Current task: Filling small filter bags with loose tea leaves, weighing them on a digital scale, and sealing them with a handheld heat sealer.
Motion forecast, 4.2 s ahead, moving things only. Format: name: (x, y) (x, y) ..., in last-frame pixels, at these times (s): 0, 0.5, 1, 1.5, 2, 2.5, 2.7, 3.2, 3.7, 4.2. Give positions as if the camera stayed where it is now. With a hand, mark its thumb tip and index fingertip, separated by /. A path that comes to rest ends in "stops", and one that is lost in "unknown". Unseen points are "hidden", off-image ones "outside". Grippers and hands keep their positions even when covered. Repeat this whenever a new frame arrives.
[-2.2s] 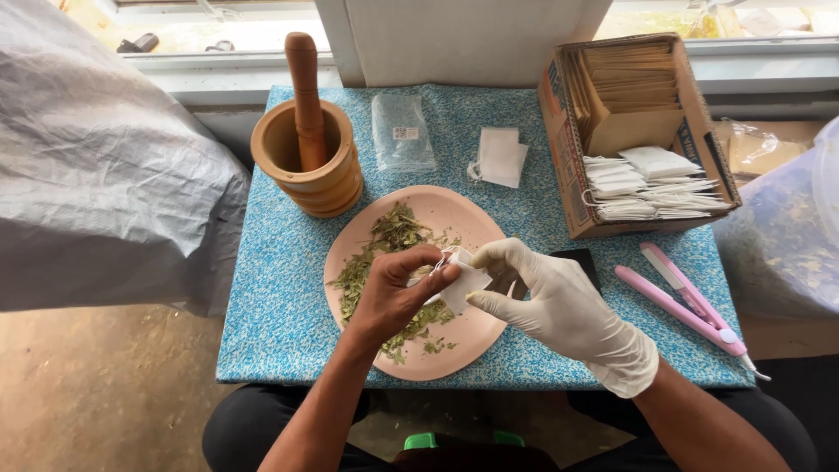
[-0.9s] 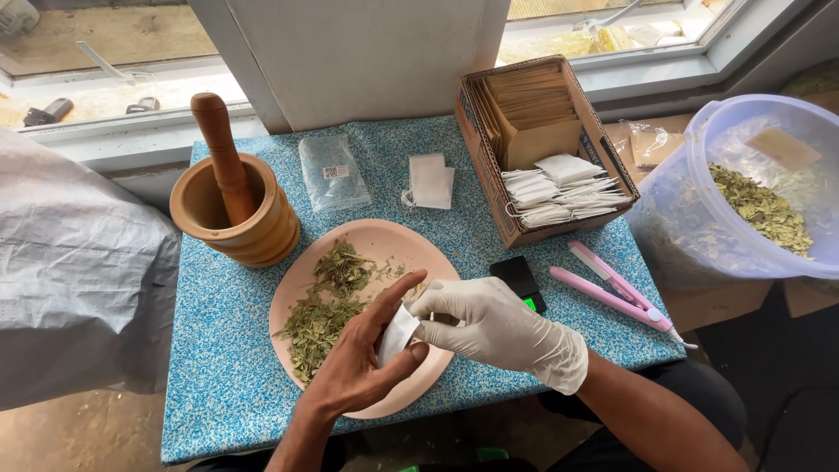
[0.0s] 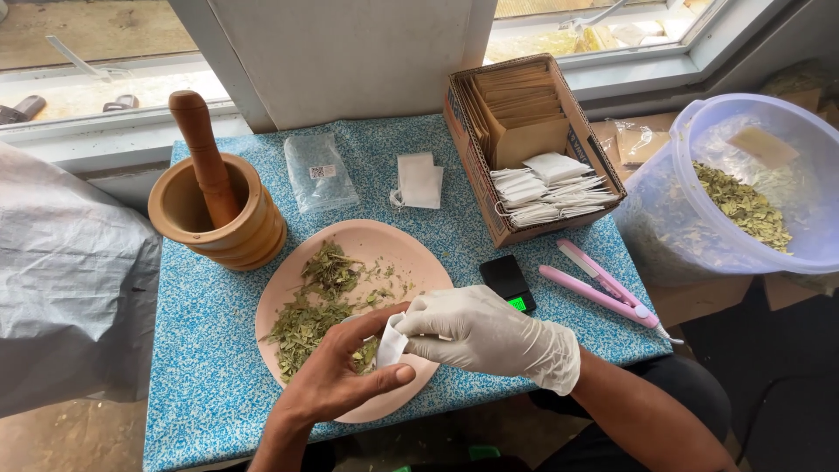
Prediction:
white filter tea bag: (392, 342) (383, 338) (326, 324) (285, 327) (284, 322) (274, 321) (265, 330) (252, 348) stops
white plastic spoon: hidden hidden hidden (362, 326) (370, 327) (370, 326) (368, 326) (372, 324) (412, 356) (376, 387)
left hand: (414, 371)/(422, 309) (405, 355)/(402, 306) (349, 342)/(344, 298) (297, 342)/(292, 297) (298, 335)/(293, 299) (285, 334)/(280, 308) (280, 343)/(271, 317) (274, 358)/(266, 329) (257, 357)/(255, 325) (266, 359)/(261, 327)
right hand: (404, 343)/(396, 344) (392, 337)/(391, 325) (340, 335)/(331, 319) (406, 306)/(402, 288) (417, 323)/(417, 308) (423, 321)/(422, 307) (419, 328)/(414, 307) (413, 315)/(407, 313) (447, 344)/(435, 334) (406, 362)/(410, 363)

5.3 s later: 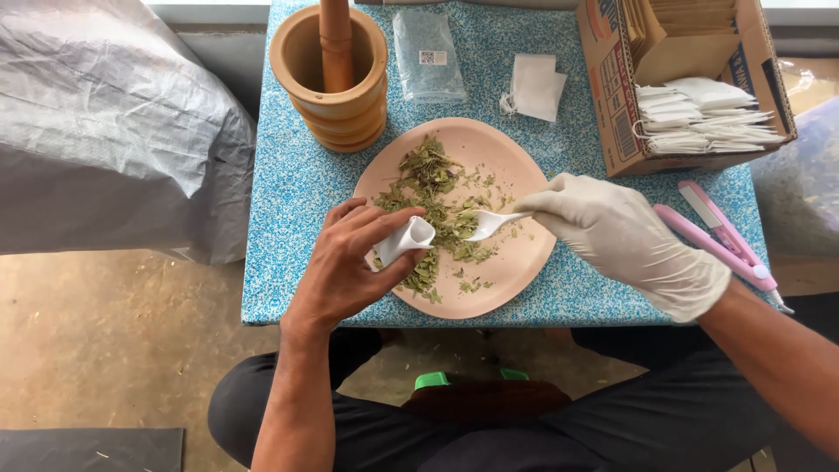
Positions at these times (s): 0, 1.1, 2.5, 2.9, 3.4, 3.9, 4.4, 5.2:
white filter tea bag: (404, 241) (429, 243) (378, 213) (388, 220) (418, 233) (424, 237) (425, 242) (432, 232)
white plastic spoon: (493, 222) (476, 222) (461, 232) (476, 219) (507, 205) (516, 205) (480, 215) (453, 211)
left hand: (421, 254)/(423, 210) (444, 255)/(449, 206) (395, 228)/(385, 184) (411, 240)/(402, 186) (432, 247)/(435, 196) (441, 249)/(441, 201) (449, 256)/(447, 205) (449, 242)/(444, 198)
right hand: (540, 212)/(517, 212) (541, 190)/(514, 201) (490, 221)/(490, 224) (509, 209)/(492, 211) (546, 196)/(527, 195) (556, 201)/(532, 192) (515, 203)/(493, 193) (529, 164)/(520, 213)

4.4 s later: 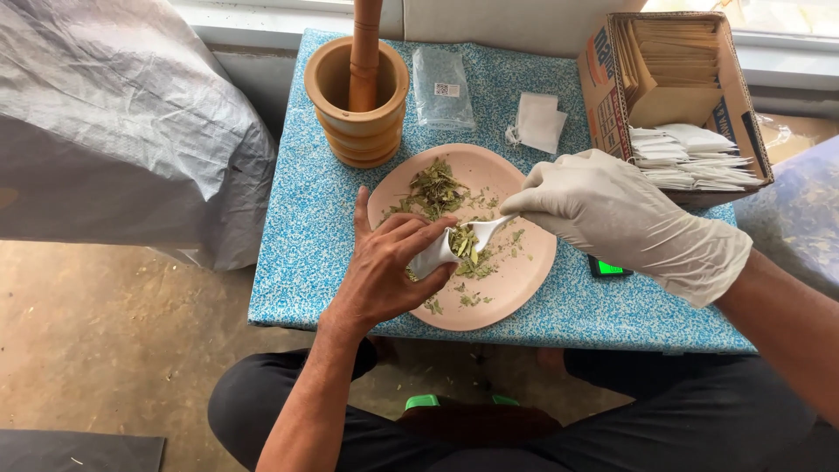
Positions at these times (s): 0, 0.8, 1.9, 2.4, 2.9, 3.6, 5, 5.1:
white filter tea bag: (434, 252) (440, 243) (452, 222) (507, 217) (515, 206) (522, 205) (554, 203) (551, 206)
white plastic spoon: (486, 229) (463, 222) (483, 245) (508, 248) stops
left hand: (455, 266)/(456, 219) (455, 255)/(453, 213) (468, 234)/(449, 179) (501, 241)/(497, 188) (491, 208)/(489, 200) (498, 201)/(494, 199) (527, 224)/(489, 155) (522, 227)/(493, 155)
right hand: (519, 219)/(499, 209) (534, 182)/(525, 226) (501, 259)/(501, 233) (521, 213)/(522, 203) (541, 198)/(538, 177) (546, 210)/(536, 207) (550, 206)/(540, 195) (540, 214)/(533, 198)

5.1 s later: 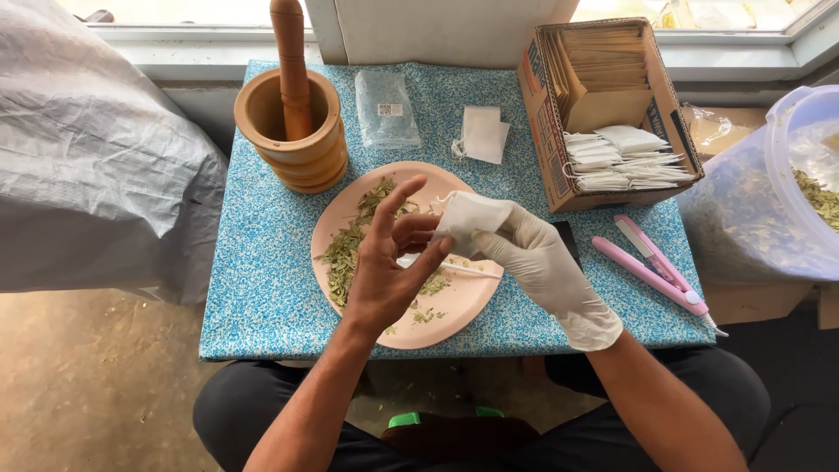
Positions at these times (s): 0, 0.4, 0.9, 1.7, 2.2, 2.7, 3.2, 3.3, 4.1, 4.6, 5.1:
white filter tea bag: (472, 223) (461, 220) (516, 212) (564, 230) (564, 230) (564, 230) (545, 231) (536, 228) (401, 249) (235, 241) (221, 242)
white plastic spoon: (451, 266) (451, 266) (451, 266) (451, 266) (451, 266) (451, 266) (451, 266) (451, 266) (434, 263) (426, 262) (382, 276)
left hand: (448, 246)/(415, 177) (448, 245)/(407, 178) (452, 245)/(428, 184) (340, 245)/(316, 210) (339, 232)/(329, 229) (337, 239)/(324, 212) (335, 229)/(326, 198) (337, 227)/(329, 196) (395, 273)/(400, 249) (228, 246)/(208, 232) (191, 237)/(210, 229)
right hand: (466, 231)/(460, 215) (468, 231)/(468, 223) (540, 231)/(536, 220) (629, 218)/(622, 219) (697, 172)/(668, 163) (618, 202)/(596, 192) (539, 257)/(564, 220) (525, 269)/(550, 225) (421, 250)/(428, 242) (442, 279)/(452, 258) (412, 291)/(403, 287)

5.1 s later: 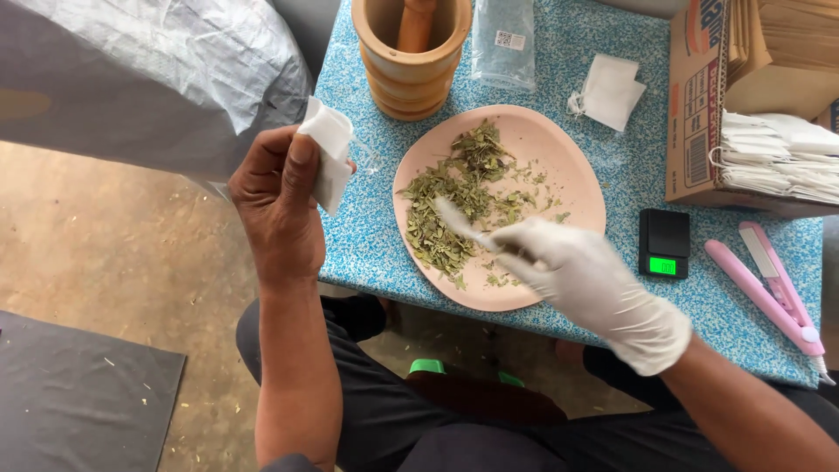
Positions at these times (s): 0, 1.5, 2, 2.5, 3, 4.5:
white filter tea bag: (328, 153) (390, 174) (458, 201) (488, 221) (487, 211) (493, 209)
white plastic spoon: (468, 228) (496, 225) (571, 202) (567, 207) (546, 179) (550, 193)
left hand: (305, 141)/(319, 137) (366, 154)/(390, 163) (445, 184)/(451, 192) (475, 207)/(487, 203) (467, 208)/(471, 194) (478, 201)/(486, 189)
right hand: (500, 253)/(490, 245) (531, 223)/(526, 220) (621, 208)/(605, 189) (620, 205)/(596, 189) (648, 131)/(637, 167) (604, 180)/(599, 175)

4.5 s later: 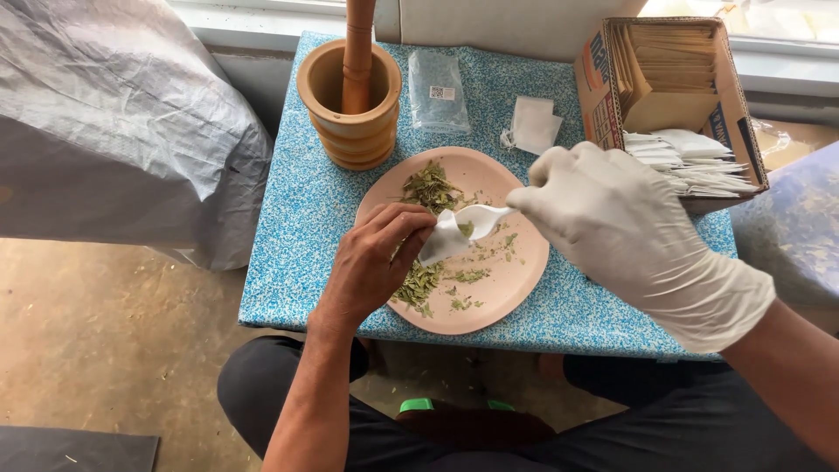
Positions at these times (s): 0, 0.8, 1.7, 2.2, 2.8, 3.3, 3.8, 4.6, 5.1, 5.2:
white filter tea bag: (443, 239) (472, 216) (594, 233) (634, 227) (634, 227) (634, 227) (612, 217) (559, 211) (596, 193) (618, 191)
white plastic spoon: (485, 218) (478, 257) (478, 257) (478, 257) (478, 257) (478, 257) (478, 257) hidden hidden hidden
left hand: (428, 233)/(432, 222) (461, 219)/(454, 212) (359, 180)/(359, 189) (368, 178)/(386, 230) (343, 175)/(355, 197) (307, 174)/(327, 196) (325, 177)/(345, 201) (507, 244)/(503, 233) (534, 248)/(523, 238) (544, 248)/(535, 242)
right hand: (527, 201)/(522, 198) (520, 248)/(517, 230) (622, 257)/(617, 233) (707, 197)/(676, 193) (723, 177)/(694, 165) (588, 262)/(596, 224) (619, 222)/(621, 237) (596, 201)/(577, 176) (516, 270)/(551, 240) (539, 251)/(566, 244)

